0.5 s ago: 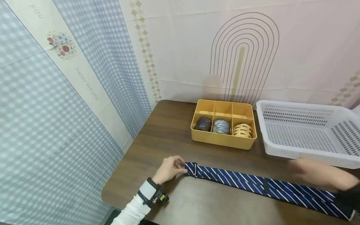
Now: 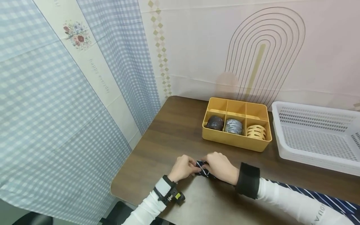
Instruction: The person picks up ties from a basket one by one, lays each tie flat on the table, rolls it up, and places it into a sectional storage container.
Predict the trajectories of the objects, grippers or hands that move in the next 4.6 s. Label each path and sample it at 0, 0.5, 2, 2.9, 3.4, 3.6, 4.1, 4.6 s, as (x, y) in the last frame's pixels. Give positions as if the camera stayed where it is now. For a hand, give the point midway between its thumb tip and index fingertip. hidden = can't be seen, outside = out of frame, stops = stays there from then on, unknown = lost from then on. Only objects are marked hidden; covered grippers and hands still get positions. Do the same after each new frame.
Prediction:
navy striped tie: (281, 186) (280, 185) (289, 189) (297, 191) (299, 193) (301, 193) stops
left hand: (200, 169) (202, 166) (206, 177) (214, 178) (218, 176) (219, 178) (222, 177) (227, 179)
right hand: (203, 165) (207, 167) (212, 170) (220, 171) (223, 172) (222, 172) (228, 173) (227, 174)

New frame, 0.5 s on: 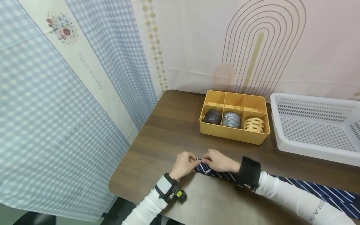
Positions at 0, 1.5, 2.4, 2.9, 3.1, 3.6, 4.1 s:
navy striped tie: (278, 179) (288, 183) (295, 185) (298, 186) (300, 187) stops
left hand: (200, 162) (204, 173) (213, 174) (216, 172) (217, 173) (221, 173) (226, 174)
right hand: (205, 163) (210, 166) (218, 166) (221, 167) (221, 168) (226, 168) (226, 170)

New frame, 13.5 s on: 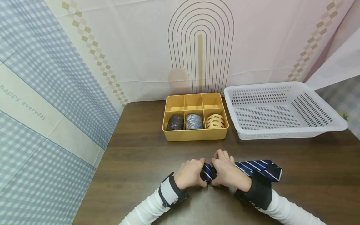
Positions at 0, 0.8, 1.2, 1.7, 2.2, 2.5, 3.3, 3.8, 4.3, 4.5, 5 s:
navy striped tie: (244, 167) (243, 165) (242, 165) (242, 165) (241, 165) (241, 165) (209, 170) stops
right hand: (213, 177) (212, 173) (212, 173) (211, 173) (210, 171) (209, 171) (212, 174) (206, 173) (212, 176) (210, 174) (211, 172)

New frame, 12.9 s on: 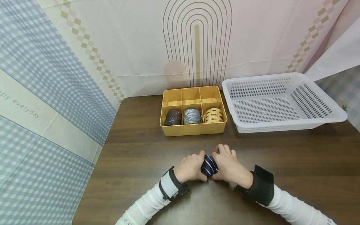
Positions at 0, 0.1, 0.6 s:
right hand: (214, 169) (213, 169) (207, 166)

